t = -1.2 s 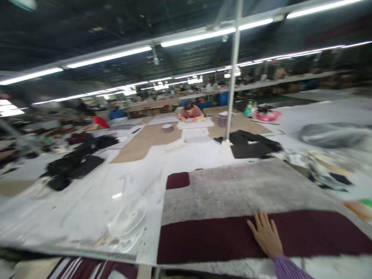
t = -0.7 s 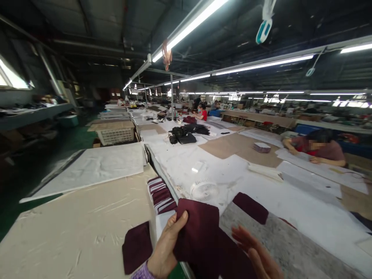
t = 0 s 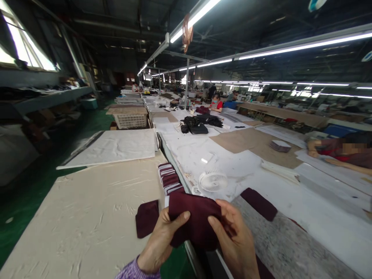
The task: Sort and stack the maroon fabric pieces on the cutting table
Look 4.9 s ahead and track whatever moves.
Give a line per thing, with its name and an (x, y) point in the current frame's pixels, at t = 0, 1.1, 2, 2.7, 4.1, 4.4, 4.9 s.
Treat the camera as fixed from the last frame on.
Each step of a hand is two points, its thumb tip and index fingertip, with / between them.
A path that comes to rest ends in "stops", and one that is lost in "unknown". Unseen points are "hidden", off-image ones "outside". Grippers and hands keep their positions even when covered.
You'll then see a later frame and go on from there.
stack of maroon fabric pieces: (196, 220) (187, 226) (192, 228) (183, 225) (190, 227) (189, 228) (189, 223)
left hand: (191, 213)/(193, 207) (182, 208)/(189, 203) (183, 211)/(189, 208) (175, 214)/(183, 211) (176, 208)/(183, 203) (169, 202)/(183, 200) (183, 209)/(185, 220)
right hand: (210, 217)/(214, 203) (205, 222)/(200, 220) (207, 212)/(210, 203) (200, 219)/(203, 217) (201, 216)/(197, 210) (202, 220)/(198, 221) (203, 220)/(200, 230)

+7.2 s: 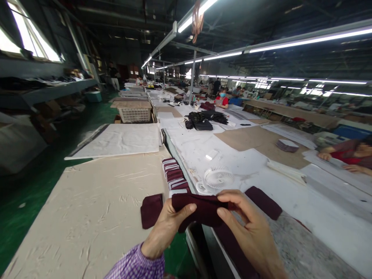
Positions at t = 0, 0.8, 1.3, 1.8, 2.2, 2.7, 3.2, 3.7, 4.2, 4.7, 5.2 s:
stack of maroon fabric pieces: (201, 212) (195, 219) (195, 218) (197, 218) (194, 219) (193, 221) (194, 220) (195, 218) (194, 217) (195, 210) (196, 214)
left hand: (197, 204)/(200, 203) (197, 202)/(194, 200) (199, 200)/(195, 199) (199, 200)/(196, 197) (194, 198)/(193, 197) (194, 199)/(194, 196) (195, 198)/(193, 195) (195, 198)/(193, 195) (195, 197)/(193, 195) (192, 192)/(193, 193) (189, 196)/(191, 203)
right hand: (220, 206)/(218, 201) (207, 208)/(207, 216) (205, 213)/(205, 207) (209, 215)/(203, 201) (196, 244)/(197, 210) (193, 244)/(194, 213) (195, 241)/(195, 213) (200, 233)/(198, 210) (201, 232)/(200, 205) (215, 211)/(208, 201) unknown

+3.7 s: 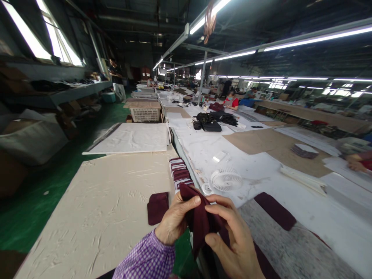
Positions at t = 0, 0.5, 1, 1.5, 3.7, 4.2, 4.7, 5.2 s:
stack of maroon fabric pieces: (201, 218) (200, 217) (201, 210) (202, 214) (208, 233) (210, 230) stops
left hand: (202, 197)/(200, 195) (201, 197)/(199, 195) (199, 191)/(199, 193) (196, 196)/(198, 202) (199, 203)/(203, 208) (196, 202)/(206, 202) (193, 199)/(205, 208) (204, 216)/(207, 208)
right hand: (206, 233)/(205, 209) (207, 232)/(207, 205) (222, 213)/(214, 202) unknown

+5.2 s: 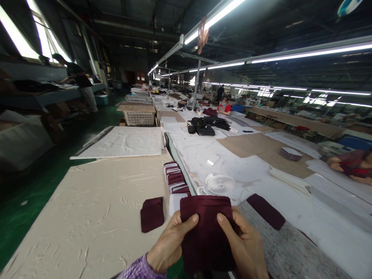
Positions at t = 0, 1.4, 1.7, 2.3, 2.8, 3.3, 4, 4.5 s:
stack of maroon fabric pieces: (206, 232) (202, 224) (202, 225) (202, 225) (202, 231) (204, 238) (203, 246) (198, 233)
left hand: (199, 217)/(202, 209) (199, 213)/(210, 216) (198, 215)/(208, 218) (196, 215)/(204, 220) (196, 217)/(204, 224) (194, 225)/(203, 228) (199, 248)/(213, 237) (191, 225)/(192, 185)
right hand: (219, 213)/(220, 222) (211, 222)/(205, 214) (209, 225)/(203, 214) (208, 220)/(202, 213) (206, 223)/(201, 214) (215, 222)/(211, 232) (208, 261)/(185, 218) (220, 237)/(202, 205)

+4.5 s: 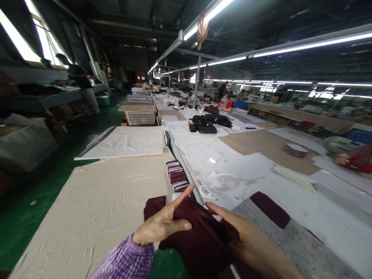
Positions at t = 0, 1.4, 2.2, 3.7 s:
stack of maroon fabric pieces: (201, 235) (211, 229) (210, 237) (211, 232)
left hand: (192, 227)/(194, 185) (197, 203)/(205, 198) (200, 211)/(200, 211) (190, 200)/(199, 202)
right hand: (223, 238)/(204, 205) (220, 217)/(214, 210) (219, 228)/(223, 243) (221, 228)/(215, 220)

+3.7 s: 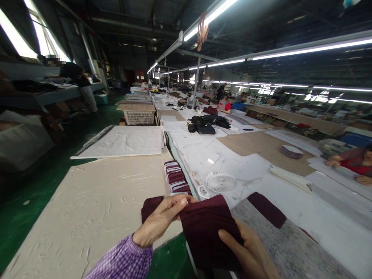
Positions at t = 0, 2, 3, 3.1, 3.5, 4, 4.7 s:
stack of maroon fabric pieces: (209, 231) (205, 228) (206, 217) (209, 217) (207, 222) (209, 225) (208, 228)
left hand: (189, 199)/(197, 201) (186, 200)/(199, 201) (179, 191)/(188, 192) (173, 187)/(181, 185) (189, 193)/(199, 192) (188, 193)/(203, 194) (204, 234)/(208, 207)
right hand: (219, 226)/(212, 219) (222, 219)/(223, 233) (230, 217)/(224, 217) (240, 222)/(232, 212) (230, 225)/(228, 236) (224, 213)/(216, 213) (225, 212)/(223, 222)

